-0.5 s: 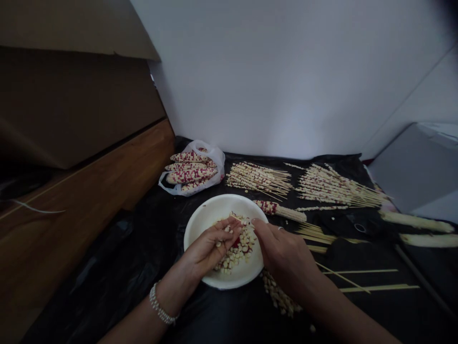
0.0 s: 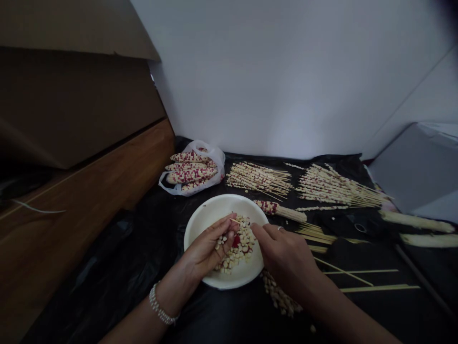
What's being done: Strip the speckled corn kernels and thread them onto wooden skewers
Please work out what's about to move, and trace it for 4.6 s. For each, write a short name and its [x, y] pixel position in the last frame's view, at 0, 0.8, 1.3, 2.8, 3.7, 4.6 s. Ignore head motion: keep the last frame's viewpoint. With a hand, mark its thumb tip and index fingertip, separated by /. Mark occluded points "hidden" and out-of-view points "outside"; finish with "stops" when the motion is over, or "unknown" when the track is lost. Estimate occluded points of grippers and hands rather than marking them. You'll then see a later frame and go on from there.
wooden skewer with threaded kernels: [302, 252] [304, 252] [306, 252] [305, 262] [307, 259] [305, 257]
right hand: [266, 239]/[254, 236] [268, 239]/[255, 232] [267, 240]/[255, 234] [263, 246]/[249, 233] [268, 239]/[254, 226] [267, 240]/[254, 229]

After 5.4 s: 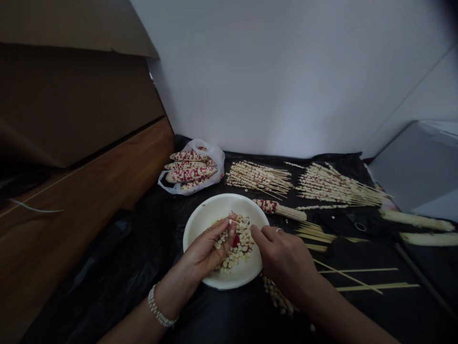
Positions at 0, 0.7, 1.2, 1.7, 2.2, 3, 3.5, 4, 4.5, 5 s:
wooden skewer with threaded kernels: [306, 256] [306, 259] [310, 264] [309, 270] [309, 270] [265, 227] [267, 230] [270, 235] [269, 237] [272, 261]
partly stripped speckled corn cob: [280, 209] [280, 209] [280, 209] [280, 209] [280, 209] [280, 209] [280, 209] [277, 209] [274, 192] [235, 217]
handful of corn kernels: [221, 239] [221, 241] [221, 242] [223, 242] [223, 242] [204, 223] stops
left hand: [229, 224]/[231, 215] [230, 224]/[230, 217] [231, 225]/[231, 218] [231, 225]/[232, 218] [231, 226]/[232, 218] [204, 208]/[207, 200] [202, 207]/[204, 200] [203, 207]/[206, 197] [202, 207]/[204, 198] [202, 208]/[204, 201]
right hand: [265, 242]/[252, 231] [263, 243]/[250, 232] [262, 248]/[250, 234] [260, 249]/[248, 232] [261, 247]/[248, 233] [234, 275]/[227, 275] [226, 228]/[219, 228] [269, 215]/[254, 211] [275, 199]/[270, 185] [219, 221]/[220, 220]

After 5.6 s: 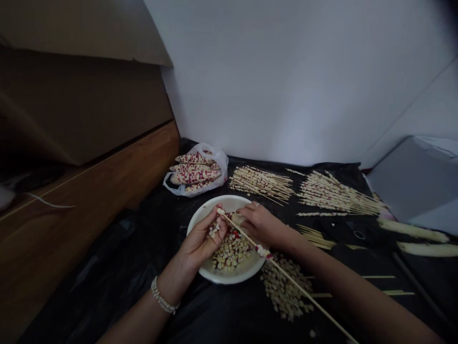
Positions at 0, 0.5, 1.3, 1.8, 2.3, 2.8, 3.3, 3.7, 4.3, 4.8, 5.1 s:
wooden skewer with threaded kernels: [283, 271] [280, 268] [269, 261] [279, 248] [286, 246] [298, 259] [297, 273] [294, 276] [297, 278] [297, 283] [291, 283]
handful of corn kernels: [215, 228] [220, 236] [216, 232] [224, 237] [222, 234] [220, 241] [221, 250] stops
left hand: [216, 212]/[218, 205] [226, 219]/[227, 210] [223, 217]/[224, 211] [227, 217]/[230, 214] [229, 235]/[234, 214] [226, 229]/[231, 219] [229, 233]/[233, 225] [227, 232]/[229, 223] stops
right hand: [242, 223]/[238, 222] [264, 216]/[253, 223] [259, 256]/[253, 264] [256, 236]/[253, 240] [254, 232]/[242, 222] [268, 242]/[263, 238] [266, 246]/[255, 235] [267, 260]/[249, 238] [265, 260]/[252, 240] stops

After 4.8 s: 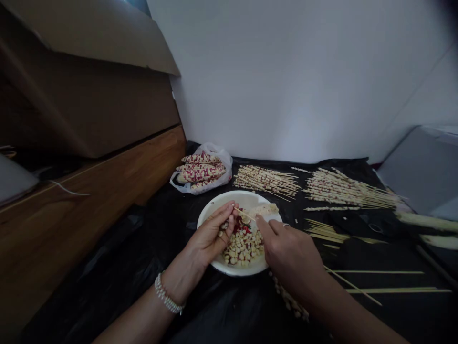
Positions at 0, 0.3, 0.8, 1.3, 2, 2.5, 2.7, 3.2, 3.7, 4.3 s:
wooden skewer with threaded kernels: [306, 254] [301, 255] [302, 255] [304, 257] [305, 262] [292, 253] [281, 254] [292, 244] [303, 247] [305, 248]
handful of corn kernels: [224, 228] [224, 229] [224, 227] [227, 227] [234, 232] [233, 226] [237, 235] [241, 243] [228, 229] [230, 230]
left hand: [232, 212]/[233, 202] [232, 210]/[232, 203] [229, 208]/[230, 201] [234, 210]/[234, 203] [244, 217]/[246, 211] [225, 203]/[243, 205] [227, 205]/[252, 209] [251, 232]/[250, 222] [233, 216]/[238, 209] [237, 217]/[239, 208]
right hand: [272, 236]/[258, 217] [269, 236]/[256, 218] [271, 236]/[256, 218] [270, 235]/[258, 219] [264, 234]/[255, 218] [258, 234]/[250, 219] [251, 243]/[245, 240] [261, 229]/[262, 236] [266, 228]/[261, 223] [266, 230]/[262, 225]

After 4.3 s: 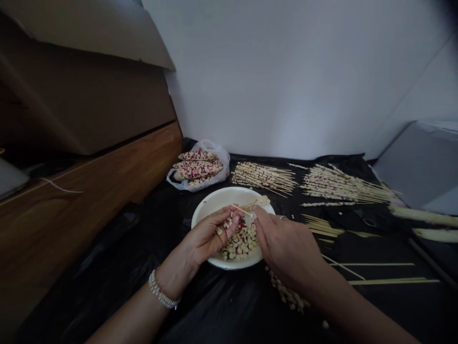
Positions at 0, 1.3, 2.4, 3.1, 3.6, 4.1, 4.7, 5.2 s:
wooden skewer with threaded kernels: [298, 242] [307, 248] [305, 256] [301, 248] [303, 251] [311, 253] [312, 255] [318, 257]
left hand: [232, 213]/[235, 204] [228, 210]/[227, 198] [233, 210]/[235, 205] [238, 223]/[241, 207] [233, 210]/[239, 208] [232, 212]/[233, 202] stops
right hand: [260, 226]/[257, 220] [269, 231]/[258, 230] [266, 234]/[256, 232] [264, 225]/[252, 206] [266, 227]/[252, 206] [271, 233]/[261, 230] [272, 234]/[262, 232] [273, 237]/[263, 237]

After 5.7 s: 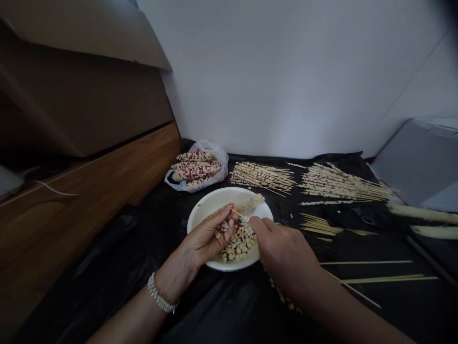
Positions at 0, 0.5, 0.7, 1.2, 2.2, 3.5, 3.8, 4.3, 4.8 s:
wooden skewer with threaded kernels: [306, 257] [297, 257] [302, 254] [303, 254] [306, 255] [306, 256] [303, 257] [298, 254] [296, 255]
handful of corn kernels: [222, 228] [228, 235] [224, 231] [223, 233] [220, 227] [220, 227] [219, 227] [221, 229] [224, 231]
left hand: [230, 210]/[232, 205] [239, 220]/[238, 215] [235, 227]/[238, 208] [230, 216]/[233, 207] [226, 213]/[226, 202] [225, 213]/[225, 201] [224, 212]/[225, 202] [227, 209]/[229, 203] [234, 215]/[235, 210]
right hand: [263, 236]/[255, 239] [256, 234]/[245, 227] [262, 231]/[251, 223] [264, 231]/[252, 223] [266, 234]/[253, 228] [265, 234]/[253, 228] [265, 237]/[250, 225] [263, 234]/[249, 223] [258, 233]/[245, 212]

